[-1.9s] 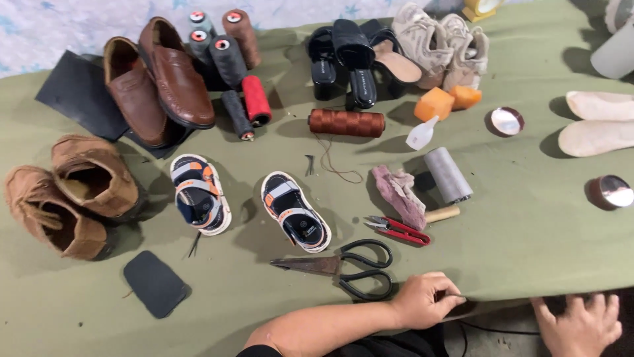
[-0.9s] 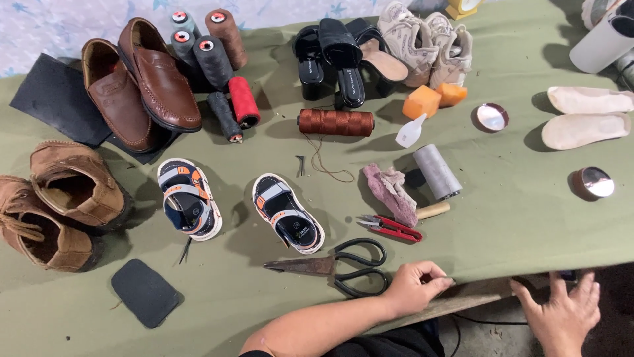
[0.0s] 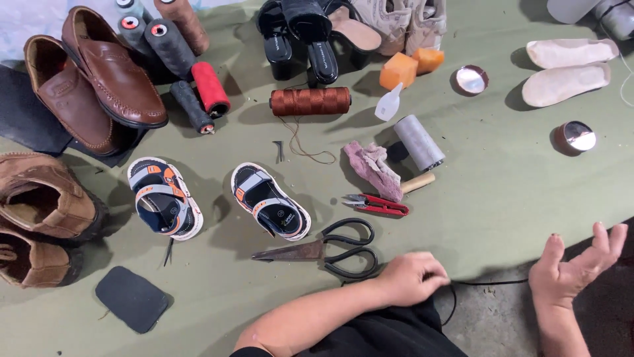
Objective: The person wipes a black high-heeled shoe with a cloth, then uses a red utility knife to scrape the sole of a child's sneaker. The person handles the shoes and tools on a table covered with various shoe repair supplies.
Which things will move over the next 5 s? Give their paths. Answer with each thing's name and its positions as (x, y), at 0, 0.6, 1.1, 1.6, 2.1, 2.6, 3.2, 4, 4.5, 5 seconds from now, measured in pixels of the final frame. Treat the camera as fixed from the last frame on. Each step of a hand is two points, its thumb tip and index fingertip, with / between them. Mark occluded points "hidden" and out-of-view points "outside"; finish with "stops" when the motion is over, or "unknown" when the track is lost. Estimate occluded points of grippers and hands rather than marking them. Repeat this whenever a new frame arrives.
child's sandal, navy, grey and orange: (164, 198) (164, 198) (164, 198) (164, 198) (164, 198) (243, 185) (277, 227) (282, 222) (285, 219) (286, 218)
child's sandal, navy, grey and orange: (270, 201) (270, 201) (258, 200) (275, 230) (261, 240) stops
red thread snips: (377, 205) (377, 205) (361, 213) (365, 210) (358, 221) (362, 221) (282, 263) (257, 255) (253, 259) (249, 261)
left hand: (445, 280)/(444, 281) (291, 246)/(285, 243) (298, 227)/(245, 201) (279, 267)/(261, 227) (208, 226)/(161, 216) (238, 231)/(224, 216) (263, 267)/(262, 239) (276, 270)/(270, 237) stops
right hand: (558, 238)/(597, 226) (349, 208)/(355, 180) (366, 216)/(360, 194) (370, 204)/(369, 194) (358, 211)/(369, 187) (370, 212)/(374, 207) (329, 255)/(308, 219) (301, 256)/(291, 235) (299, 257)/(290, 236) (296, 256)/(286, 238)

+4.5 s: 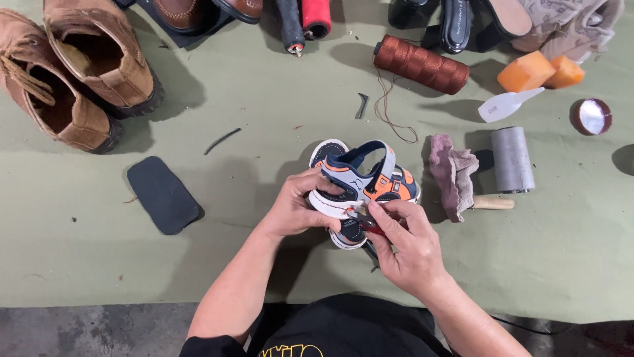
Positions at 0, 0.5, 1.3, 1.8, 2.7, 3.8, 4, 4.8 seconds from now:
red thread snips: (368, 222) (367, 222) (371, 234) stops
left hand: (343, 231)/(342, 192) (344, 231)/(341, 192) (338, 240)/(340, 200) (339, 240)/(338, 201) (341, 232)/(335, 197) (344, 239)/(338, 200) (342, 239)/(337, 200) (339, 244)/(337, 202)
right hand: (369, 229)/(370, 204) (368, 227)/(367, 204) (369, 235)/(371, 214) (367, 242)/(368, 217) (377, 235)/(376, 208) (369, 241)/(376, 224) (369, 243)/(376, 225) (366, 246)/(370, 228)

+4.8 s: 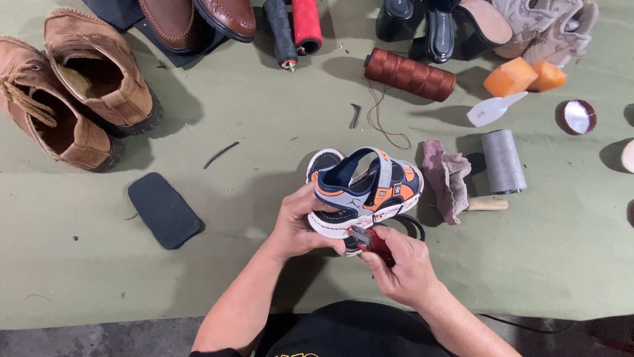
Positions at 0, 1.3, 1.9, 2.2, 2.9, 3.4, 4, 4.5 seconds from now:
red thread snips: (374, 243) (371, 246) (373, 246) (368, 247) (392, 234) (395, 240) (390, 233) (393, 234)
left hand: (341, 253)/(337, 211) (343, 256)/(344, 216) (341, 252)/(337, 212) (340, 248)/(334, 210) (335, 243)/(330, 210) (335, 240)/(329, 210) (338, 244)/(331, 212) (322, 233)/(317, 207)
right hand: (366, 254)/(370, 236) (364, 256)/(372, 256) (372, 258)/(376, 261) (363, 258)/(368, 257) (386, 246)/(393, 241) (388, 251)/(391, 249) (383, 242)/(388, 235) (389, 245)/(392, 245)

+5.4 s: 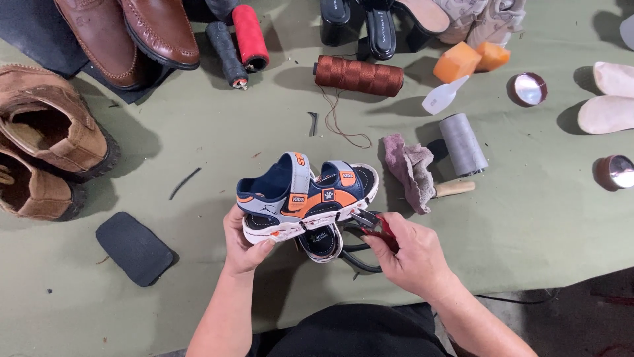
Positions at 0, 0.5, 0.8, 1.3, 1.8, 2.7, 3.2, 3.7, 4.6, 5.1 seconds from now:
red thread snips: (379, 226) (375, 228) (367, 225) (369, 224) (364, 224) (354, 224) (345, 230) (351, 252) (352, 235) (347, 240)
left hand: (270, 241)/(266, 200) (270, 237)/(268, 199) (275, 224)/(271, 203) (271, 214)/(268, 199) (271, 217)/(269, 200) (286, 219)/(275, 204) (278, 215)/(266, 201) (285, 218)/(271, 207) stops
right hand: (371, 237)/(381, 227) (368, 241)/(370, 219) (359, 237)/(359, 212) (361, 237)/(360, 212) (359, 236)/(359, 209) (347, 231)/(354, 227) (348, 229)/(340, 243) (354, 260)/(349, 263) (351, 243)/(353, 241) (345, 250)/(350, 246)

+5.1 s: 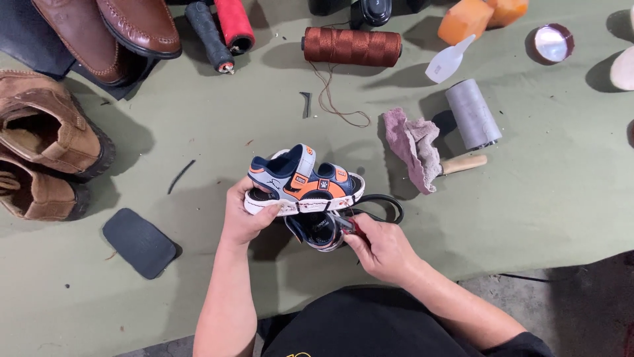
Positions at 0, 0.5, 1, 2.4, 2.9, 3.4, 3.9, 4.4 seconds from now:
child's sandal, navy, grey and orange: (303, 183) (302, 184) (301, 185) (301, 181) (294, 171) (311, 176) (315, 183) (323, 208)
red thread snips: (349, 226) (368, 217) (364, 221) (376, 216) (365, 221) (362, 220) (364, 218) (335, 217)
left hand: (281, 205)/(268, 192) (273, 202)/(264, 190) (269, 201)/(264, 188) (269, 202)/(260, 175) (272, 203)/(269, 188) (287, 197)/(287, 189) (290, 202)/(286, 192) (297, 215)/(292, 207)
right hand: (347, 237)/(353, 233) (362, 227)/(367, 223) (358, 229)/(362, 224) (369, 226)/(372, 220) (360, 232)/(364, 225) (357, 230)/(360, 224) (358, 231)/(362, 220) (326, 230)/(342, 215)

